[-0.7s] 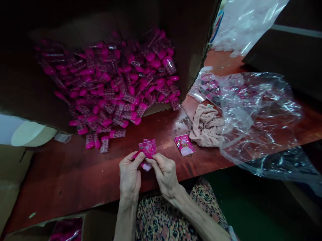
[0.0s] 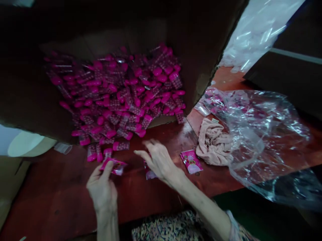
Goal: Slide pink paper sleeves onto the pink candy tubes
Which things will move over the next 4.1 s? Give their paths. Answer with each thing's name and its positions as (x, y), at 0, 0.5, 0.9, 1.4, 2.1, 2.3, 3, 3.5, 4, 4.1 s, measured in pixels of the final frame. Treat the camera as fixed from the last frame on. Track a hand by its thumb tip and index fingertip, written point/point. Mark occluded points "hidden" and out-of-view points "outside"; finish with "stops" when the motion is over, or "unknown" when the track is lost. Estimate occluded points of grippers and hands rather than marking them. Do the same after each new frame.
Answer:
pink printed sleeve: (114, 166) (108, 160) (103, 155) (98, 151) (127, 155) (135, 154) (143, 155) (142, 154) stops
left hand: (112, 159)/(109, 161) (117, 134)/(115, 137) (145, 129)/(144, 132) (100, 145)/(97, 149) (123, 149)/(124, 147) (130, 147)/(136, 145) (136, 147)/(140, 143) (136, 148)/(140, 145) (141, 148)/(143, 148) (141, 148)/(143, 148)
right hand: (137, 152)/(139, 144) (122, 134)/(122, 120) (147, 132)/(147, 121) (159, 148)/(160, 146) (156, 158)/(153, 164) (155, 161)/(151, 163) (160, 161)/(156, 158) stops

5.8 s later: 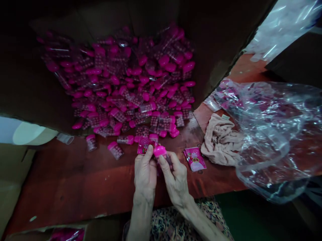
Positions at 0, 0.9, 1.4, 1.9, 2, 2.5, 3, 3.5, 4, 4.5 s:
pink printed sleeve: (146, 147) (151, 143) (149, 143) (146, 144) (146, 143) (149, 147) (154, 142) (155, 144) (148, 145) (150, 145)
clear candy tube with pink cap: (162, 156) (165, 156) (165, 156) (166, 157) (165, 157) (168, 157) (170, 155) (169, 157) (165, 160) (164, 160)
left hand: (154, 144)/(153, 150) (157, 146)/(158, 149) (156, 143)/(159, 148) (154, 143)/(160, 146) (153, 142)/(159, 145) (156, 144)/(161, 146) (160, 149)/(164, 150) (165, 154)/(167, 154) (156, 151)/(162, 151) (157, 149)/(162, 151)
right hand: (163, 157)/(159, 157) (162, 158)/(161, 154) (162, 158)/(160, 155) (162, 159)/(158, 150) (161, 159)/(157, 150) (161, 158)/(160, 153) (166, 155)/(165, 158) (169, 155)/(166, 161) (159, 160)/(160, 165) (159, 160)/(158, 165)

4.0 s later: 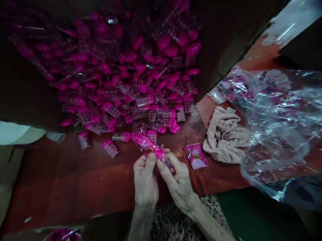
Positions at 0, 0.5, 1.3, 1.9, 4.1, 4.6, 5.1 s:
clear candy tube with pink cap: (165, 161) (163, 161) (159, 163) (156, 155) hidden hidden hidden
left hand: (154, 152)/(161, 151) (155, 150)/(161, 151) (162, 153)/(171, 156) (149, 154)/(161, 149) (205, 148)/(205, 151) (148, 160)/(148, 158) (150, 164)/(151, 168)
right hand: (158, 161)/(159, 166) (157, 161)/(157, 166) (157, 167)/(151, 157) (159, 173)/(158, 160) (235, 142)/(236, 138) (155, 161)/(156, 162) (157, 168)/(157, 158)

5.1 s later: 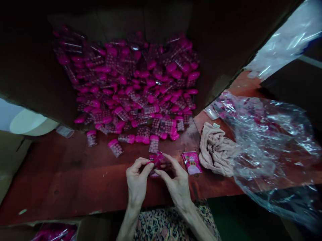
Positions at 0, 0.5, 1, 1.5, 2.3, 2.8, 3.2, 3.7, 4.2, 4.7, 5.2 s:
pink printed sleeve: (156, 165) (153, 165) (146, 164) (138, 161) (126, 155) (132, 149) (138, 145) (143, 142) (145, 144) stops
clear candy tube with pink cap: (154, 143) (154, 143) (154, 143) (154, 143) (154, 142) (152, 160) (155, 161) (157, 160) (157, 160) (162, 161) (160, 162)
left hand: (152, 163)/(153, 167) (148, 163)/(148, 160) (148, 162)/(145, 161) (139, 158)/(138, 158) (123, 148)/(122, 151) (127, 143)/(133, 144) (137, 144)/(138, 146) (150, 147)/(142, 142) (154, 149)/(155, 147) (157, 151)/(157, 150) (154, 150)/(158, 150)
right hand: (158, 167)/(159, 159) (155, 165)/(153, 173) (151, 168)/(149, 173) (144, 167)/(145, 165) (150, 145)/(157, 140) (149, 162)/(152, 152) (152, 163)/(154, 153) (154, 164)/(157, 149) (155, 164)/(157, 150) (160, 163)/(162, 148) (158, 165)/(155, 168)

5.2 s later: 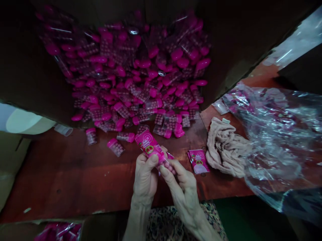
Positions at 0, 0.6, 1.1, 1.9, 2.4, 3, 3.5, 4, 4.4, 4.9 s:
pink printed sleeve: (150, 147) (149, 147) (158, 150) (150, 150) (147, 153) hidden hidden hidden hidden hidden
clear candy tube with pink cap: (164, 162) (162, 161) (170, 163) (157, 157) (152, 158) hidden hidden hidden hidden hidden
pink printed sleeve: hidden hidden hidden hidden hidden (161, 166) (160, 164) (159, 168) (148, 165) (124, 156)
left hand: (158, 153)/(162, 152) (159, 154)/(163, 151) (168, 160)/(173, 158) (157, 156)/(162, 162) (155, 161)/(162, 162) (117, 182)/(116, 175) (145, 166)/(145, 162) (160, 163)/(158, 164) (146, 157)/(144, 156) (121, 149)/(119, 148)
right hand: (162, 167)/(160, 170) (163, 165)/(160, 172) (168, 167)/(165, 174) (160, 165)/(155, 174) (151, 168)/(146, 170) (230, 153)/(227, 156) (162, 161)/(161, 165) (162, 167)/(160, 165) (152, 161)/(147, 168) (149, 138)/(142, 132)

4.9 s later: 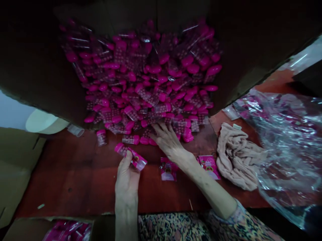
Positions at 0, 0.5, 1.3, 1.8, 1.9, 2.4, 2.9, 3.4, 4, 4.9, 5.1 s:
pink printed sleeve: (134, 159) (131, 155) (149, 153) (151, 148) (152, 148) (158, 151) (161, 148) (158, 149) (154, 152) (156, 158) (153, 156)
clear candy tube with pink cap: (149, 137) (157, 143) (159, 165) (162, 165) (163, 165) (167, 166) (166, 163) (166, 165) (161, 168) (167, 171) (165, 171)
left hand: (130, 152)/(129, 150) (123, 149)/(124, 146) (138, 144)/(143, 146) (156, 150)/(149, 144) (157, 150)/(152, 146) (161, 157)/(165, 160) (166, 156)/(168, 154) (161, 157)/(166, 156) (156, 157)/(161, 156) (165, 161)/(169, 162) (162, 159)/(166, 159)
right hand: (157, 142)/(150, 136) (160, 148)/(158, 146) (157, 167)/(158, 163) (163, 169)/(160, 162) (165, 169)/(161, 161) (168, 170)/(164, 162) (170, 167)/(168, 157) (167, 169)/(166, 160) (161, 174)/(164, 165) (166, 176)/(165, 169) (165, 176)/(163, 169)

